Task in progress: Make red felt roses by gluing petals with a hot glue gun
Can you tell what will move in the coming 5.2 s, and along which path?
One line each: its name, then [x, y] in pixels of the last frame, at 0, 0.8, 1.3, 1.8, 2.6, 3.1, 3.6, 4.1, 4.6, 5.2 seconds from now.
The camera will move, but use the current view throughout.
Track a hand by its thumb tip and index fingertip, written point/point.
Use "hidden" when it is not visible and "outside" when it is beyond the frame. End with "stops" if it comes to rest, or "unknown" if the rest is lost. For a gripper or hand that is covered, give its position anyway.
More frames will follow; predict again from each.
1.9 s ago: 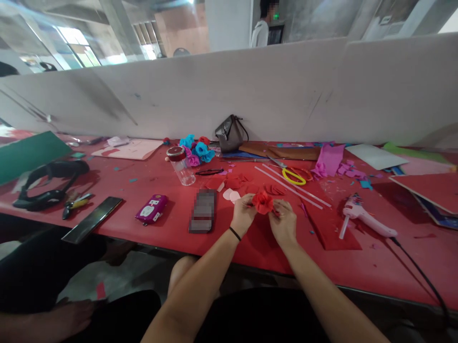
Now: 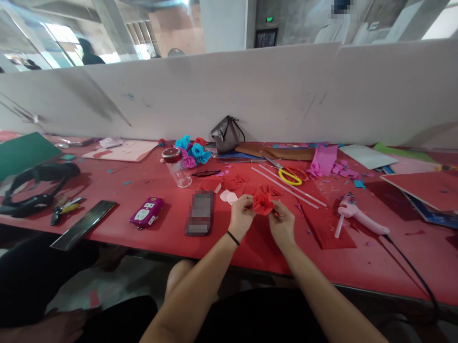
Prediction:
red felt rose: [263, 202] [264, 200] [254, 196] [243, 191] [247, 190] [253, 186] [253, 185] [257, 187] stops
pink hot glue gun: [358, 214] [358, 214] [358, 214] [358, 214] [358, 214] [352, 211] [327, 210] [288, 207] [283, 207] [282, 210]
right hand: [268, 210]/[263, 207] [266, 211]/[261, 210] [265, 205]/[264, 202] [266, 206]/[264, 204] [284, 205]/[282, 203] [355, 221]/[355, 218] unknown

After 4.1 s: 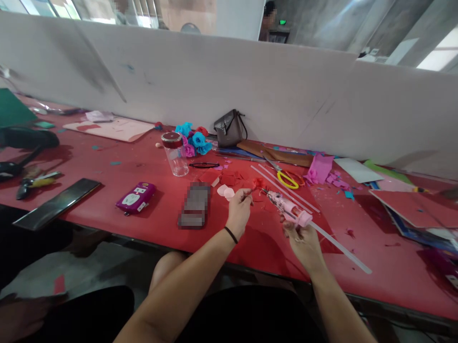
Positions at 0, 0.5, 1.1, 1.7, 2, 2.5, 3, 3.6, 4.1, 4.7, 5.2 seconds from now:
red felt rose: [258, 185] [260, 187] [261, 186] [260, 186] [256, 183] [250, 178] [241, 174] [230, 174] [245, 181] [245, 181] [237, 179]
pink hot glue gun: [292, 209] [285, 208] [283, 211] [283, 211] [295, 212] [346, 227] [356, 233] stops
left hand: [251, 199]/[252, 195] [253, 202]/[256, 199] [252, 202]/[255, 199] [252, 201]/[255, 197] [250, 198]/[252, 194] [247, 192]/[246, 188] [237, 189]/[236, 183] [235, 190]/[233, 183] [256, 195]/[246, 192] [252, 195]/[245, 192] [248, 193]/[241, 194]
right hand: [284, 219]/[280, 221] [278, 216]/[275, 221] [277, 218]/[277, 221] [275, 219]/[277, 221] [293, 222]/[295, 220] [356, 235]/[349, 225] [264, 203]/[261, 201] [261, 196]/[259, 197] [262, 194]/[261, 197] [261, 194]/[261, 197] [266, 191]/[267, 194]

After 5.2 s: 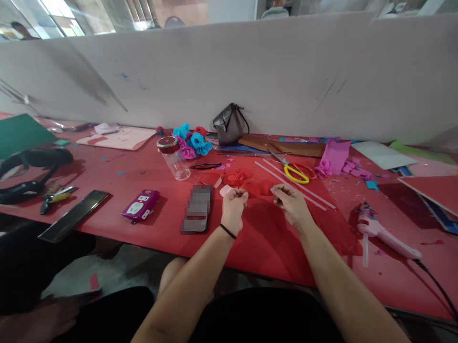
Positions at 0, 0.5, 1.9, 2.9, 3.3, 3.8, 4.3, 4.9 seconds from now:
red felt rose: [238, 179] [246, 180] [262, 183] [262, 182] [261, 180] [266, 184] [263, 185] [258, 188]
left hand: [251, 194]/[243, 195] [253, 192]/[251, 194] [265, 193]/[262, 198] [266, 194]/[261, 199] [260, 197]/[255, 198] [257, 195]/[255, 193] [253, 193]/[253, 193] [253, 196]/[258, 198]
right hand: [270, 190]/[273, 192] [266, 191]/[269, 192] [265, 189]/[267, 191] [265, 193]/[280, 191] [259, 198]/[259, 193] [262, 195]/[261, 192] [262, 196]/[262, 195] [260, 199]/[257, 201]

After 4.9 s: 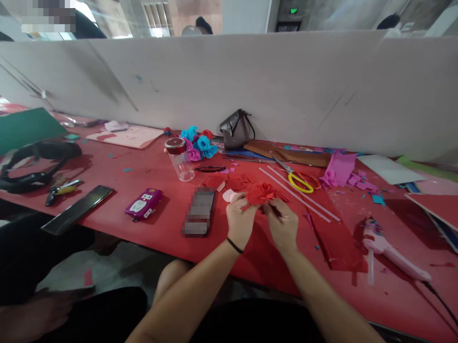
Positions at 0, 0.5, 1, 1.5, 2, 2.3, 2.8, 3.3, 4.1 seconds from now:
red felt rose: [262, 194] [262, 193] [262, 195] [267, 192] [263, 192] [264, 193] [262, 195] [270, 194] [272, 193]
left hand: [257, 202]/[262, 204] [262, 200]/[262, 202] [265, 202]/[266, 202] [254, 201]/[256, 197] [259, 199]/[262, 202] [262, 201]/[266, 204] [264, 202]/[262, 204] [254, 195]/[252, 196] [241, 193]/[245, 186]

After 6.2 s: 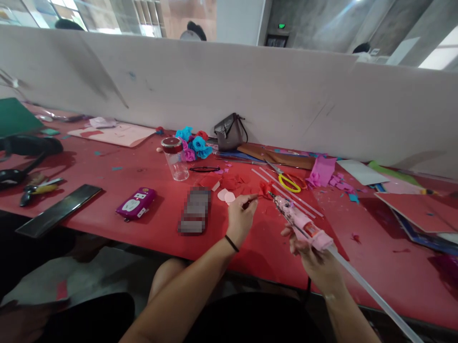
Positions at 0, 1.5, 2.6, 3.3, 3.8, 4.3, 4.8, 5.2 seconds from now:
red felt rose: [266, 191] [257, 181] [264, 185] [265, 187] [273, 192] [266, 197] stops
pink hot glue gun: [303, 224] hidden [353, 235] stops
left hand: [256, 201]/[260, 198] [250, 195]/[251, 190] [254, 200]/[257, 194] [259, 201]/[257, 198] [255, 199]/[258, 194] stops

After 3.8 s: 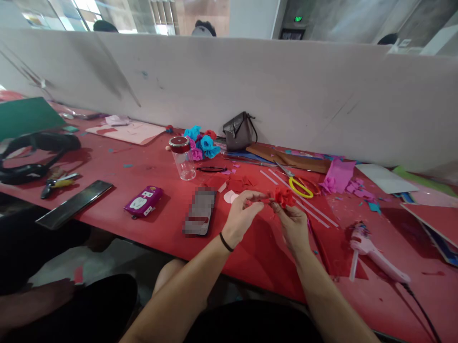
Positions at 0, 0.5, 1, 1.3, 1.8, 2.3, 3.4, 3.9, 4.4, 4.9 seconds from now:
red felt rose: [282, 198] [274, 204] [271, 204] [271, 205] [270, 202] [265, 196] [260, 190] [275, 204] [266, 190] [265, 195]
pink hot glue gun: [373, 252] [373, 252] [373, 252] [373, 252] [373, 252] [373, 252] [373, 252] [362, 245] [387, 231] [310, 223]
left hand: [262, 205]/[266, 200] [264, 205]/[266, 202] [261, 205]/[266, 200] [262, 207]/[268, 202] [262, 209]/[265, 197] [264, 212]/[265, 206] [265, 202]/[256, 204] [275, 208]/[271, 211] [266, 206]/[265, 207] [267, 208]/[266, 210]
right hand: [271, 205]/[270, 200] [268, 212]/[267, 206] [265, 213]/[262, 207] [265, 213]/[263, 205] [264, 211]/[261, 204] [265, 209]/[263, 213] [305, 220]/[299, 220] [366, 255]/[365, 248] [366, 239]/[366, 254] [301, 233]/[296, 232]

